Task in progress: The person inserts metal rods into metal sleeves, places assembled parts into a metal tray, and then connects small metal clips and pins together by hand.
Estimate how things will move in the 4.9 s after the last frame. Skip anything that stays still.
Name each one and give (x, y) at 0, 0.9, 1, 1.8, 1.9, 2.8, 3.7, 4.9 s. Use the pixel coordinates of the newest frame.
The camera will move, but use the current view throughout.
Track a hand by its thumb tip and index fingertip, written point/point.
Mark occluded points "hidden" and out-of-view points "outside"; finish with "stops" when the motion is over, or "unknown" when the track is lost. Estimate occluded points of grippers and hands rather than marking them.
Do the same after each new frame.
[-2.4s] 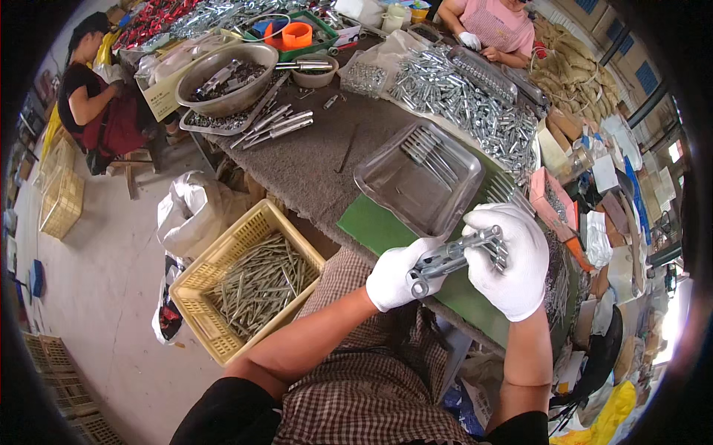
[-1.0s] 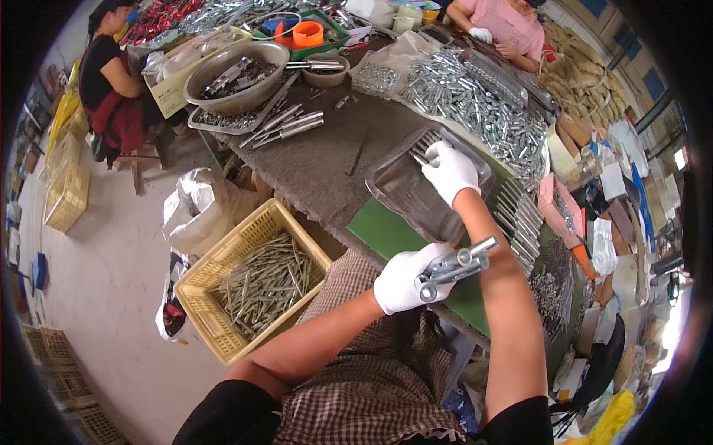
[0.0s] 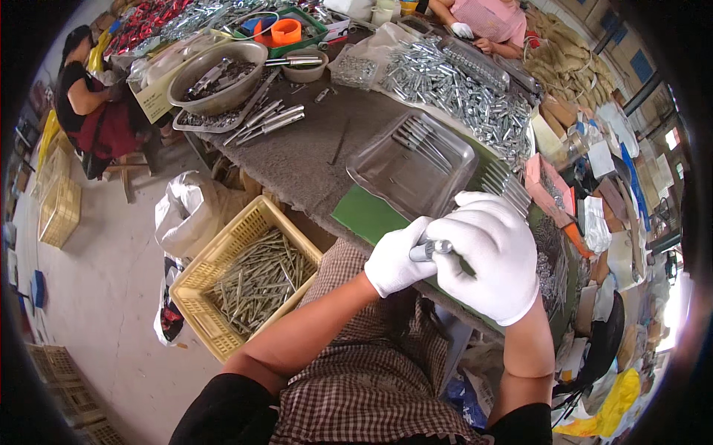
bundle of metal sleeves: (423, 253) (439, 223) (473, 240) (534, 198) (523, 194) (514, 184) stops
left hand: (444, 260)/(437, 232) (441, 250)/(431, 229) (474, 265)/(463, 249) (520, 203)/(528, 190) (513, 199)/(519, 189) (417, 139)/(414, 139) (383, 156)/(389, 154) (544, 289)/(545, 293)
right hand: (448, 248)/(441, 227) (461, 269)/(500, 208) (468, 287)/(533, 221) (549, 200)/(547, 193) (537, 195)/(533, 191) (554, 279)/(552, 267) (496, 296)/(497, 291) outside

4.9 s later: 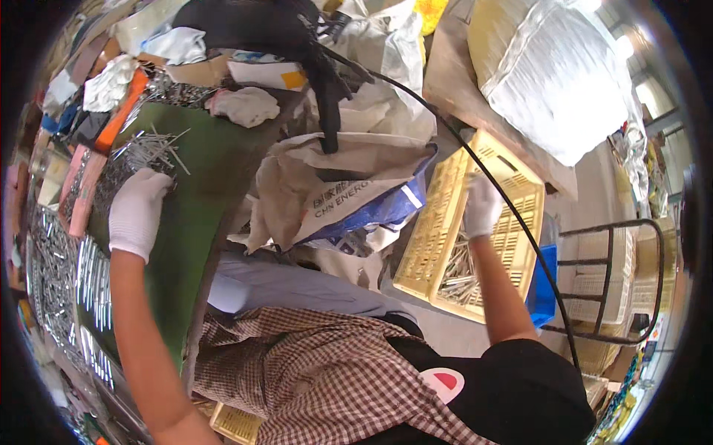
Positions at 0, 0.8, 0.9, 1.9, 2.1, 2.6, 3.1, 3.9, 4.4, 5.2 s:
bundle of metal sleeves: hidden hidden hidden hidden hidden hidden (506, 186) (266, 307) (305, 321) (259, 344)
left hand: (155, 194)/(160, 186) (267, 306)/(261, 286) (267, 303)/(259, 278) (255, 348)/(246, 333) (253, 341)/(245, 325) (253, 331)/(249, 313) (287, 317)/(287, 302) (263, 322)/(254, 306) (218, 380)/(205, 374) (239, 332)/(245, 308)
right hand: (463, 192)/(463, 183) (453, 199)/(469, 197) (453, 195)/(465, 195) (425, 194)/(440, 187) (449, 221)/(465, 211) (451, 263)/(455, 248) (491, 207)/(492, 208) (303, 329)/(287, 311) (329, 334)/(320, 316) (327, 331)/(309, 308)

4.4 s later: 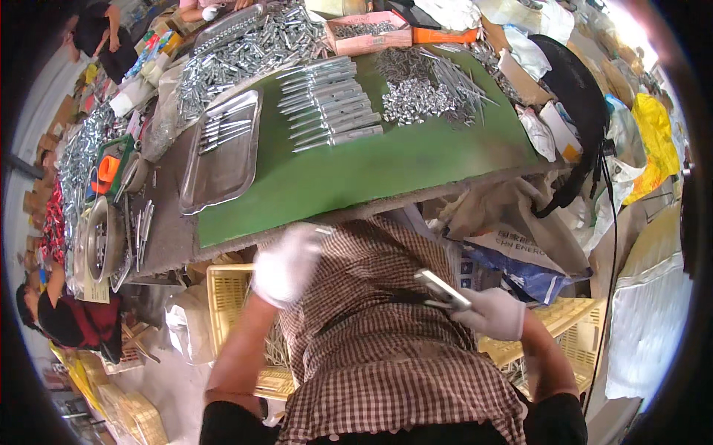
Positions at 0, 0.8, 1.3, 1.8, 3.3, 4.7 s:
bundle of metal sleeves: (443, 289) (393, 269) (417, 281) (416, 277) (409, 277) (375, 272)
left hand: (327, 254)/(320, 239) (395, 245)/(413, 237) (430, 281)/(438, 273) (425, 271)/(436, 265) (417, 270)/(430, 262) (374, 261)/(394, 244)
right hand: (452, 314)/(454, 297) (453, 310)/(459, 284) (498, 364)/(508, 357) (515, 377)/(519, 374) (503, 366)/(516, 360) (384, 256)/(383, 239)

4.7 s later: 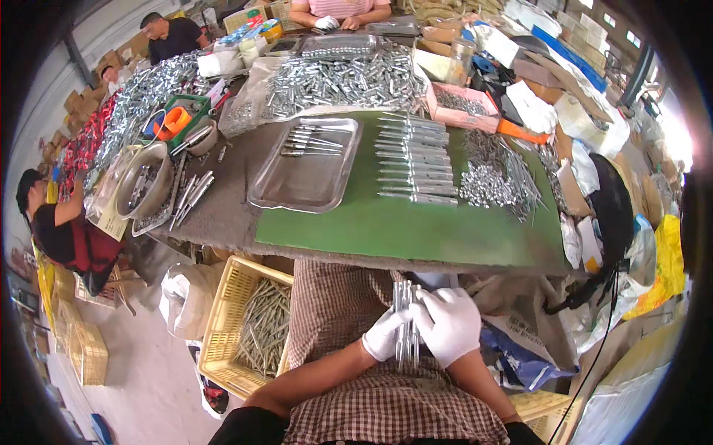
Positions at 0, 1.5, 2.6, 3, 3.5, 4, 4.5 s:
bundle of metal sleeves: (407, 320) (372, 243) (364, 240) (360, 242) (362, 239) (364, 240) (348, 247)
metal rod with thick end: (305, 154) (306, 151) (335, 130) (329, 164) (334, 160) (350, 153) (447, 224)
left hand: (409, 311)/(427, 301) (358, 253)/(340, 221) (355, 247)/(331, 213) (354, 248)/(329, 216) (354, 245)/(329, 213) (354, 242)/(330, 213) (324, 239)/(320, 225)
right hand: (422, 309)/(426, 295) (317, 148)/(311, 140) (345, 147)/(332, 121) (331, 178)/(321, 157) (338, 179)/(326, 153) (355, 161)/(349, 138) (454, 233)/(450, 209)

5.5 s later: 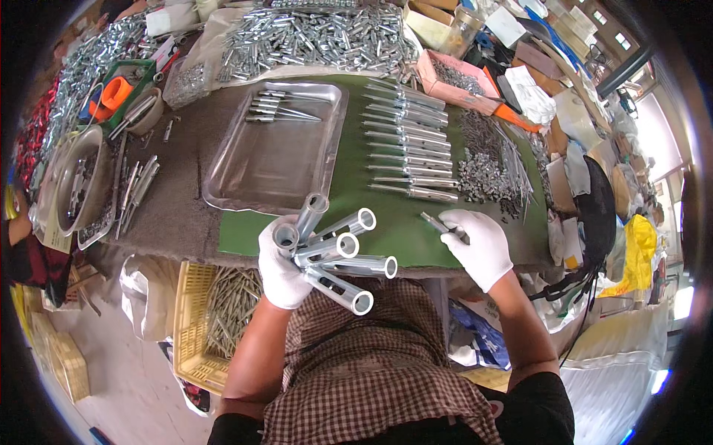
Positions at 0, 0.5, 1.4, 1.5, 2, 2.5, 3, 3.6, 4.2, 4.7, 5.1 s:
bundle of metal sleeves: (331, 251) (349, 248) (365, 257) (363, 258) (352, 245) (334, 239) (326, 236) (324, 238) (332, 232) (328, 228) (341, 224)
metal rod with thick end: (439, 225) (467, 177) (351, 211) (332, 219) hidden hidden hidden hidden hidden hidden hidden
metal rod with thick end: (272, 119) (272, 119) (272, 119) (272, 119) (277, 118) (308, 95) (351, 170) hidden hidden hidden hidden
metal rod with thick end: hidden hidden hidden hidden hidden (229, 121) (229, 121) (229, 121) (276, 111) (349, 109) (362, 96)
left hand: (292, 237)/(295, 223) (333, 251)/(315, 226) (344, 252)/(327, 221) (343, 253)/(325, 222) (341, 251)/(316, 218) (309, 236)/(309, 223) (293, 227)/(298, 205) (274, 223)/(300, 208) (305, 234)/(301, 203) (287, 225)/(301, 208) (327, 232)/(306, 203)
right hand: (447, 238)/(447, 220) (476, 180)/(470, 138) (355, 235)/(327, 209) (349, 230)/(301, 192) (284, 126)/(282, 116) (319, 83)/(309, 52) (344, 198)/(321, 143) (324, 173)/(294, 136) (286, 118)/(284, 107) (369, 82)/(347, 68) (398, 77)/(392, 2)

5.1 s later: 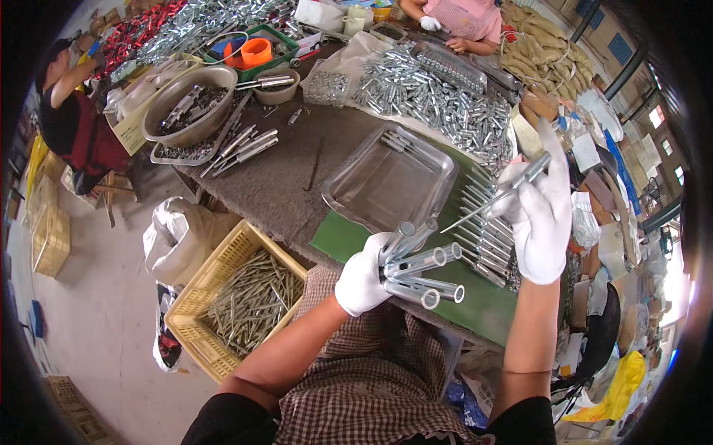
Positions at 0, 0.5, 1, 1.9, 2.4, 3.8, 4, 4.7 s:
bundle of metal sleeves: (416, 267) (422, 279) (421, 280) (422, 278) (413, 265) (396, 269) (402, 273) (405, 264)
metal rod with thick end: (507, 189) (450, 222) (438, 221) hidden hidden hidden hidden hidden
metal rod with thick end: (403, 149) (403, 149) (403, 149) (398, 144) (448, 156) (430, 242) (430, 247) hidden
left hand: (402, 268)/(395, 238) (410, 280)/(404, 241) (411, 282)/(403, 242) (404, 287)/(399, 244) (404, 273)/(398, 242) (405, 276)/(388, 235) (405, 280)/(392, 243) (379, 244)/(392, 238)
right hand: (524, 184)/(536, 128) (449, 233)/(454, 156) (440, 233)/(434, 164) (399, 156)/(402, 145) (458, 140)/(446, 129) (428, 252)/(422, 222) (429, 268)/(419, 236) (399, 150)/(403, 144)

